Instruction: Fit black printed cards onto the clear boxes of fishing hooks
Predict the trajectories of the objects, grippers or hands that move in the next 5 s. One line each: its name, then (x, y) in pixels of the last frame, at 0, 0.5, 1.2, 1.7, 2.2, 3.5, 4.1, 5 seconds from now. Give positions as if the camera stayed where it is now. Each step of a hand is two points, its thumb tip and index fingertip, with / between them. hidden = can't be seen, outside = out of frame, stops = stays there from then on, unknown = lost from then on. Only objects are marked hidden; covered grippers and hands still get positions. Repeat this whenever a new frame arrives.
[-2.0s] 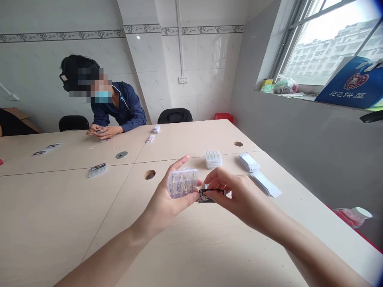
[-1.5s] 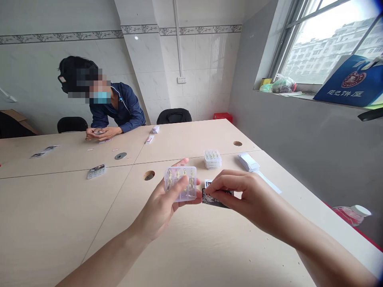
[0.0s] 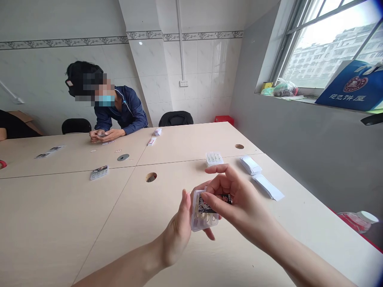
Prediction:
clear plastic box of fishing hooks: (205, 211) (206, 212) (205, 213) (204, 211) (202, 209) (178, 184) (179, 182) (180, 181)
left hand: (187, 188)/(218, 187) (187, 190)/(222, 197) (186, 190)/(222, 199) (186, 191)/(221, 203) (186, 187)/(219, 197) (199, 197)/(188, 161) (198, 193)/(183, 160) (196, 193)/(186, 160)
right hand: (205, 193)/(207, 174) (207, 195)/(206, 177) (208, 202)/(205, 176) (208, 204)/(205, 177) (207, 202)/(203, 180) (209, 205)/(208, 182) (215, 199)/(209, 196) (214, 202)/(209, 204)

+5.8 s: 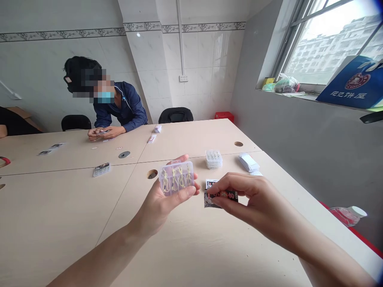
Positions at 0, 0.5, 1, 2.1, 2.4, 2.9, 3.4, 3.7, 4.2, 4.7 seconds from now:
clear plastic box of fishing hooks: (177, 178) (179, 181) (179, 183) (198, 197) (202, 200) (201, 201) (202, 201) (202, 199) (178, 184) (180, 188)
black printed card: (221, 199) (214, 197) (216, 196) (214, 189) (211, 192) (210, 194) (210, 194) (211, 193) (217, 189) (217, 193)
left hand: (194, 184)/(184, 157) (197, 191)/(186, 160) (191, 182)/(184, 162) (184, 177)/(210, 176) (190, 181)/(216, 180) (191, 184)/(215, 180) (191, 185)/(215, 182) (190, 187)/(214, 183) (197, 184)/(188, 163) (200, 186)/(190, 164)
right hand: (214, 196)/(210, 201) (210, 200)/(204, 194) (210, 196)/(207, 201) (208, 189)/(200, 185) (205, 192)/(200, 180) (205, 196)/(200, 180) (203, 194)/(201, 182) (204, 193)/(201, 181) (211, 186)/(208, 177) (211, 186)/(208, 181)

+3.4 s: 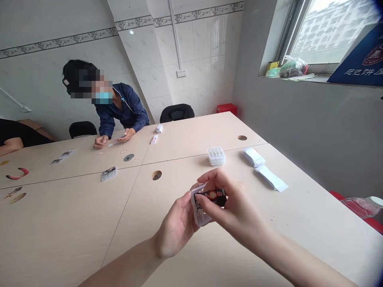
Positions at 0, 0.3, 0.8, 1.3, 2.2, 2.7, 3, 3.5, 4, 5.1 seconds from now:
clear plastic box of fishing hooks: (203, 205) (203, 204) (178, 190) (180, 193) (183, 196) (197, 207) (198, 210) stops
black printed card: (211, 199) (211, 198) (218, 193) (218, 197) (219, 194) (206, 200) stops
left hand: (192, 190)/(216, 185) (191, 191)/(214, 186) (197, 189)/(188, 166) (200, 191)/(190, 167) (186, 181)/(189, 168) (176, 179)/(205, 178) (178, 181)/(207, 177) (176, 181)/(206, 175) (175, 182)/(205, 175) (173, 185)/(201, 175)
right hand: (204, 199)/(201, 186) (205, 198)/(200, 186) (211, 190)/(208, 181) (211, 190)/(208, 186) (214, 192)/(210, 200) (202, 201)/(194, 202) (200, 203)/(192, 198) (200, 207)/(191, 201) (200, 209)/(191, 204) (199, 203)/(195, 198)

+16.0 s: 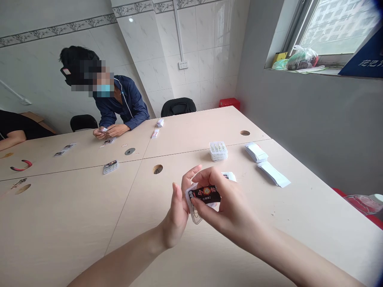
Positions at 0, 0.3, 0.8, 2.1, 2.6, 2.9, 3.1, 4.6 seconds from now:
clear plastic box of fishing hooks: (197, 203) (197, 204) (197, 202) (200, 194) (201, 192) (201, 191) (202, 191) (199, 180)
black printed card: (205, 195) (204, 195) (203, 194) (205, 188) (204, 185) (204, 183) (205, 184) (216, 183)
left hand: (175, 179)/(198, 167) (175, 178)/(199, 166) (175, 174)/(202, 166) (194, 181)/(208, 171) (188, 174)/(209, 172) (188, 176)/(208, 170) (190, 179)/(206, 165) (188, 176)/(197, 161)
right hand: (200, 201)/(196, 193) (200, 202)/(196, 192) (199, 206)/(193, 186) (205, 189)/(201, 176) (203, 189)/(202, 174) (203, 186)/(202, 172) (204, 186)/(202, 172) (211, 182)/(215, 173)

